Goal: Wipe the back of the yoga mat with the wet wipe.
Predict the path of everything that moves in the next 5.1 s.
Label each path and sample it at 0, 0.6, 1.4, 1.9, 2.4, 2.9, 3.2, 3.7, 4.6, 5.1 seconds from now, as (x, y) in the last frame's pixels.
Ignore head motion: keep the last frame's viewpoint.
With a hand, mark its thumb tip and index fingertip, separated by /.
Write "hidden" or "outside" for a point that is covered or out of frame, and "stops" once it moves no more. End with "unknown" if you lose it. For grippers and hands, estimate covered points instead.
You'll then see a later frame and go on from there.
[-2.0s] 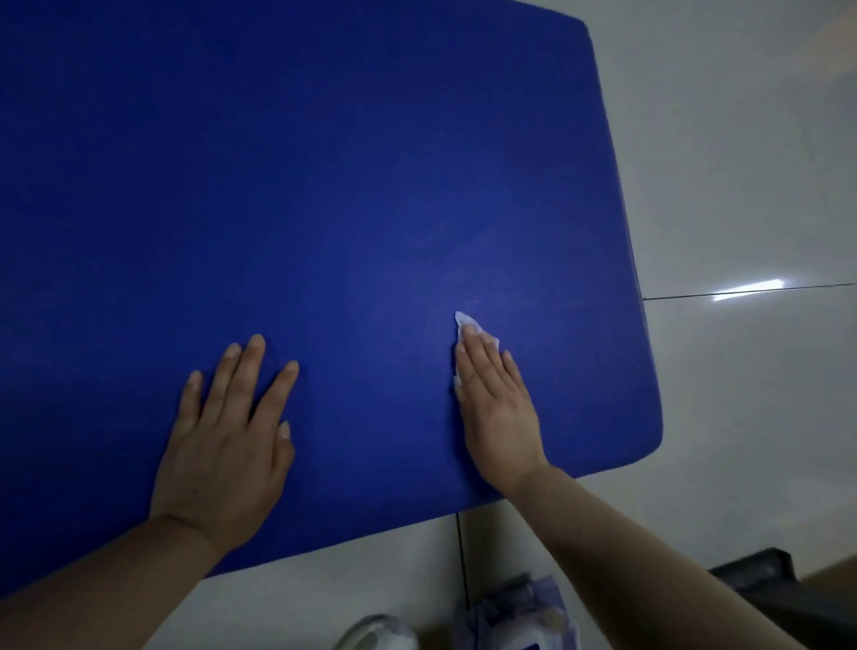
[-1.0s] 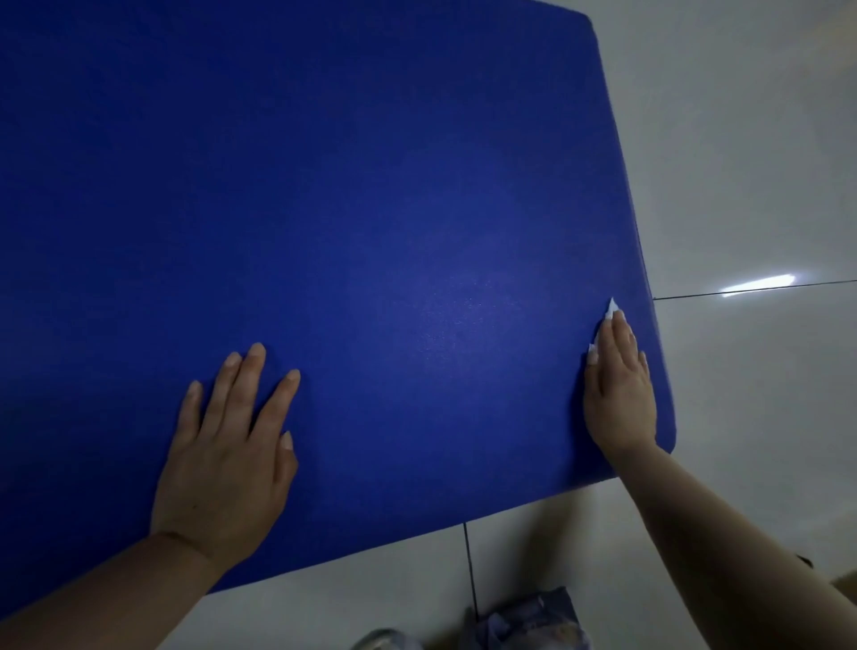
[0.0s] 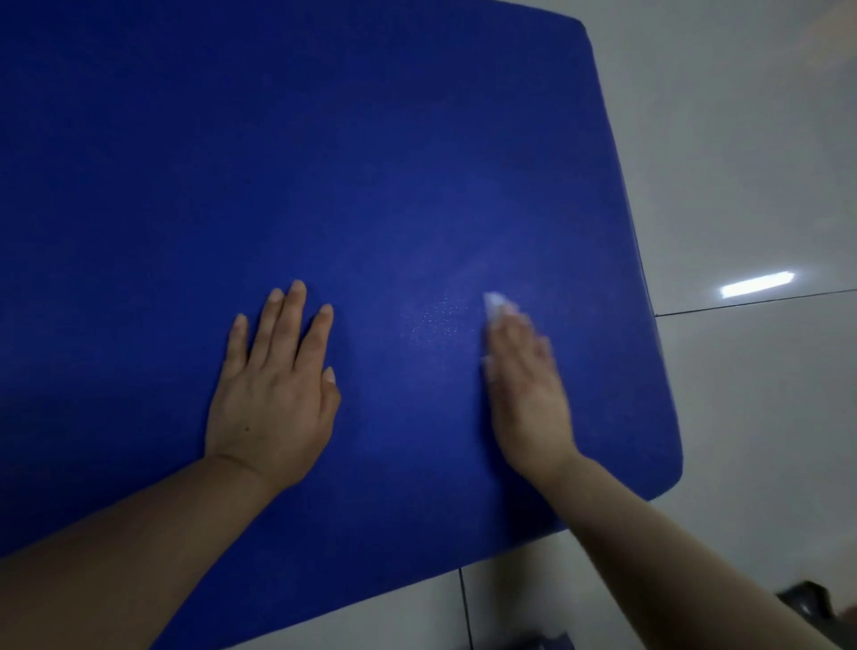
white wet wipe: (498, 307) (410, 294) (642, 250) (534, 204) (562, 203) (596, 201) (430, 191) (635, 199) (553, 136) (347, 128)
left hand: (322, 364)/(309, 306) (325, 365)/(310, 307) (325, 362)/(313, 307) (325, 364)/(313, 310) (323, 365)/(318, 315) (340, 262)/(347, 251) (345, 250)/(349, 248) (343, 252)/(350, 247) (315, 203)/(328, 194) (313, 168)/(313, 152)
right hand: (496, 359)/(495, 311) (429, 344)/(412, 298) (625, 266)/(644, 244) (526, 245)/(536, 197) (549, 237)/(561, 201) (578, 235)/(598, 197) (446, 243)/(433, 193) (616, 221)/(628, 197) (542, 174)/(549, 142) (373, 177)/(353, 136)

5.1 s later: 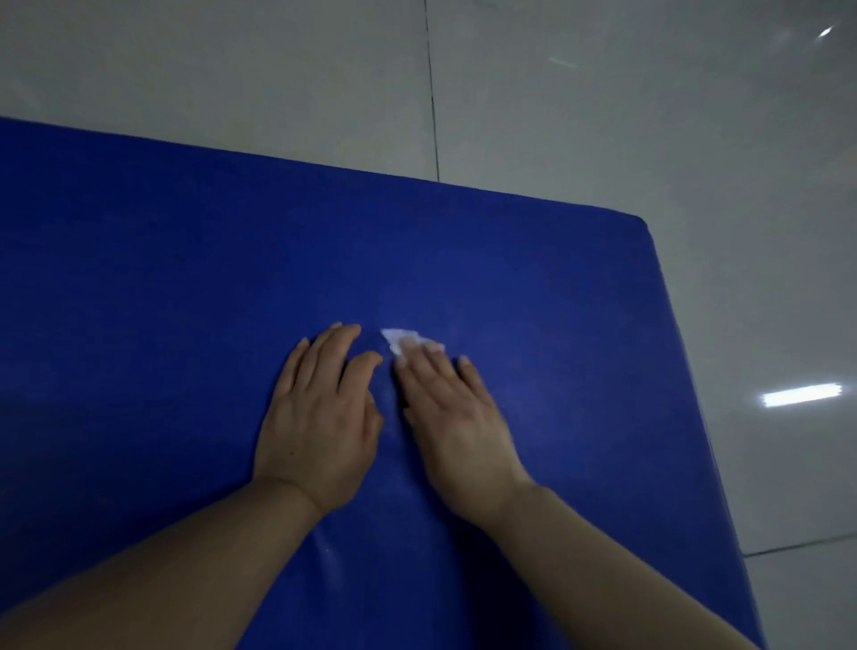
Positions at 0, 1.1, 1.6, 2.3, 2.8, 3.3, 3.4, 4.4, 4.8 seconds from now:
white wet wipe: (404, 342) (651, 298) (470, 277) (560, 275) (561, 273) (484, 218) (592, 232) (589, 203) (537, 192)
left hand: (365, 392)/(366, 362) (367, 388)/(369, 367) (367, 390)/(371, 367) (367, 390)/(370, 372) (393, 311)/(385, 282) (398, 299)/(390, 278) (398, 298)/(392, 278) (398, 299)/(393, 277) (412, 311)/(421, 267)
right hand: (427, 396)/(410, 348) (633, 332)/(646, 295) (484, 321)/(468, 275) (554, 317)/(558, 280) (549, 317)/(554, 281) (486, 267)/(484, 221) (581, 267)/(594, 231) (581, 232)/(590, 196) (522, 231)/(528, 199)

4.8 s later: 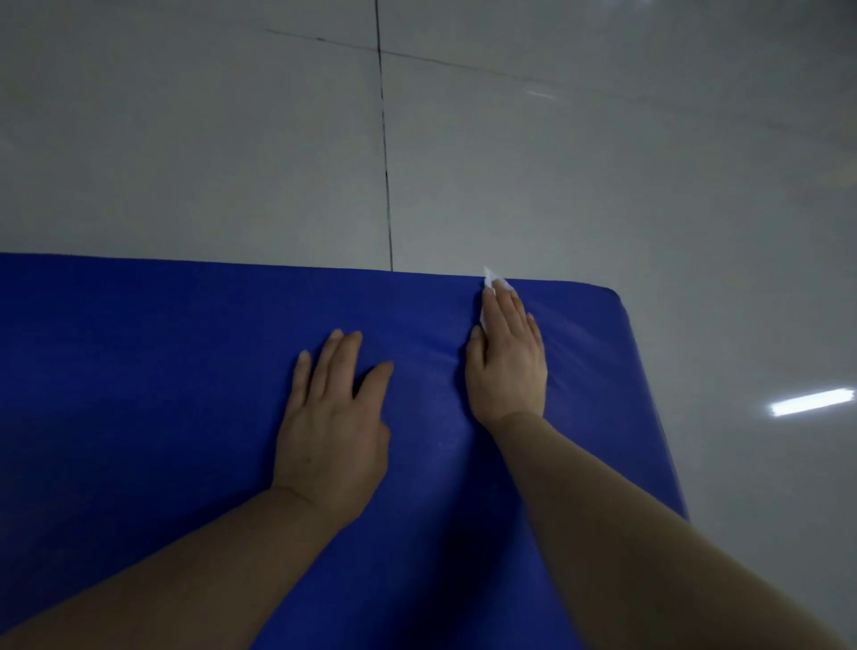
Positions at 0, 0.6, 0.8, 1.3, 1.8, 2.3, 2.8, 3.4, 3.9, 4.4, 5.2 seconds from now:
white wet wipe: (493, 280) (620, 289) (511, 279) (607, 322) (644, 373) (637, 400) (637, 402) (581, 479) (546, 490) (608, 500) (545, 553)
left hand: (360, 419)/(369, 369) (392, 401)/(387, 351) (394, 397)/(387, 349) (396, 395)/(389, 347) (398, 394)/(390, 345) (398, 389)/(392, 342) (406, 535)/(406, 472) (409, 537)/(405, 472) (410, 537)/(405, 471) (410, 535)/(407, 466) (416, 537)/(415, 463)
right hand: (477, 325)/(486, 284) (622, 324)/(626, 288) (525, 326)/(511, 287) (609, 365)/(604, 325) (639, 417)/(643, 372) (621, 450)/(626, 405) (625, 448)/(630, 403) (572, 537)/(567, 481) (554, 557)/(536, 496) (607, 563)/(601, 503) (558, 632)/(539, 560)

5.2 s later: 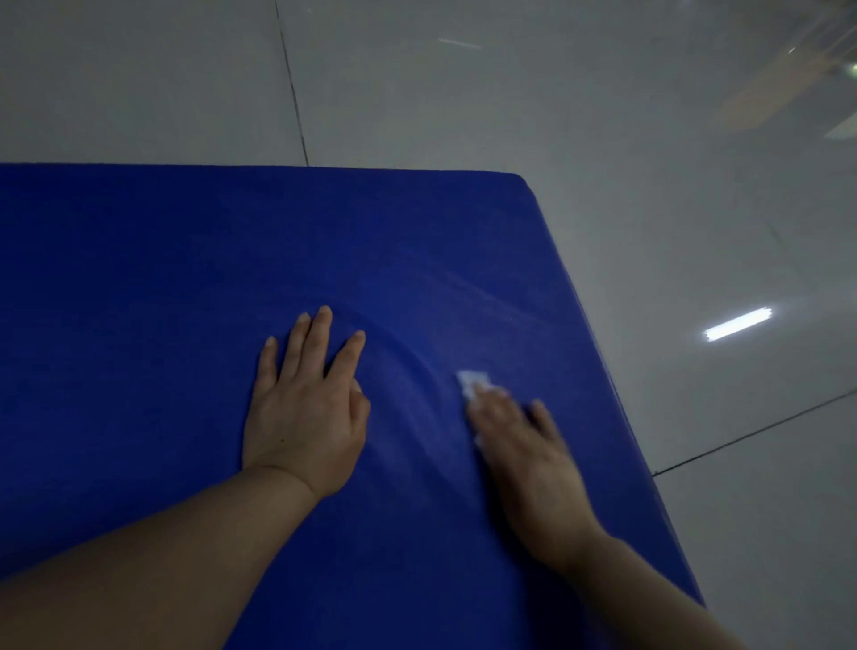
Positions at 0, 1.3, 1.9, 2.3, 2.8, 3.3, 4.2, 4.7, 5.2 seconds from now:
white wet wipe: (474, 385) (619, 436) (445, 547) (639, 471) (684, 543) (694, 585) (644, 649) outside outside
left hand: (353, 378)/(350, 332) (324, 486)/(320, 427) (323, 478)/(324, 418) (307, 567)/(312, 503) (306, 597)/(305, 519) (310, 594)/(307, 514) outside/(227, 619) stops
right hand: (491, 444)/(469, 391) (605, 483)/(615, 434) (457, 640)/(432, 555) (621, 520)/(633, 471) (664, 589)/(669, 539) (704, 634)/(722, 582) outside/(632, 628) outside/(708, 631) outside/(688, 636)

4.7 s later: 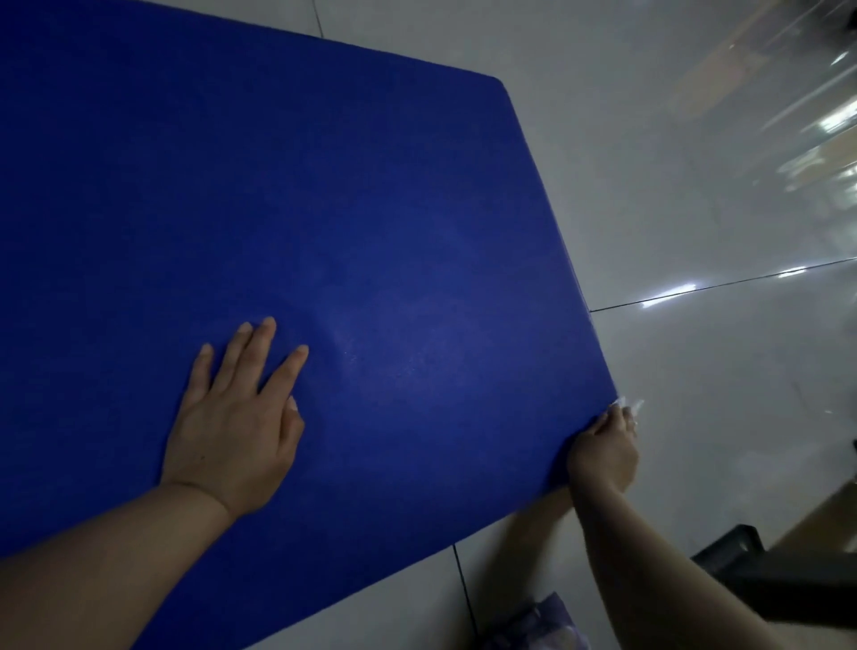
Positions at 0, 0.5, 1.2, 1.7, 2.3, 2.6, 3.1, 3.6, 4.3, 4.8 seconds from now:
white wet wipe: (625, 407) (611, 408) (607, 436) (608, 429) (582, 416) (613, 381) (585, 444) (649, 396) (621, 417) (587, 314)
left hand: (289, 396)/(289, 351) (289, 395)/(287, 351) (288, 393)/(288, 351) (288, 393)/(287, 349) (288, 393)/(287, 349) (288, 393)/(289, 348) (289, 391)/(288, 350) (288, 390)/(291, 349) (363, 266)/(375, 225) (379, 242)/(377, 215)
right hand: (607, 417)/(619, 400) (579, 409)/(605, 395) (575, 451)/(597, 427) (576, 448)/(597, 420) (527, 400)/(547, 367) (602, 387)/(619, 376) (543, 428)/(574, 404) (636, 400)/(651, 366) (601, 399)/(633, 411) (593, 306)/(601, 310)

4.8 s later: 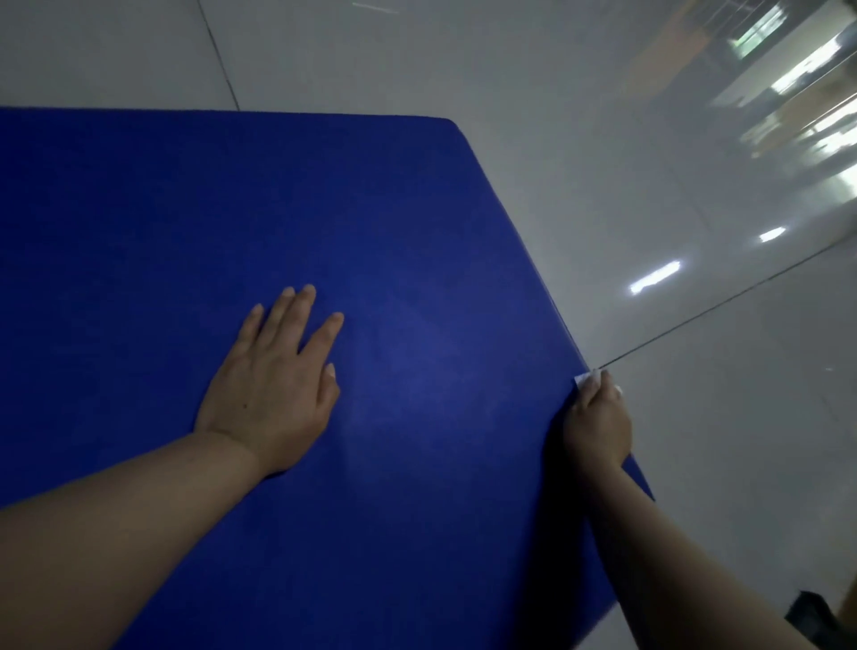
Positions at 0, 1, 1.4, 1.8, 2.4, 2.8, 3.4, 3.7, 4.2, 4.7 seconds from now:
white wet wipe: (592, 381) (506, 194) (492, 170) (468, 124) (258, 78) (199, 83) (241, 102) (148, 94) (45, 116) outside
left hand: (329, 361)/(326, 316) (290, 249)/(277, 215) (239, 175)/(224, 151) (228, 181)/(225, 145) (226, 161)/(209, 105) (218, 148)/(212, 116) (268, 122)/(254, 105) (124, 125)/(171, 117) (54, 126)/(60, 121) outside
right hand: (598, 376)/(606, 371) (473, 189)/(489, 172) (466, 167)/(479, 152) (447, 140)/(451, 113) (199, 66)/(231, 28) (218, 60)/(230, 39) (245, 175)/(272, 140) (238, 174)/(260, 142) (194, 191)/(199, 158) outside/(9, 177)

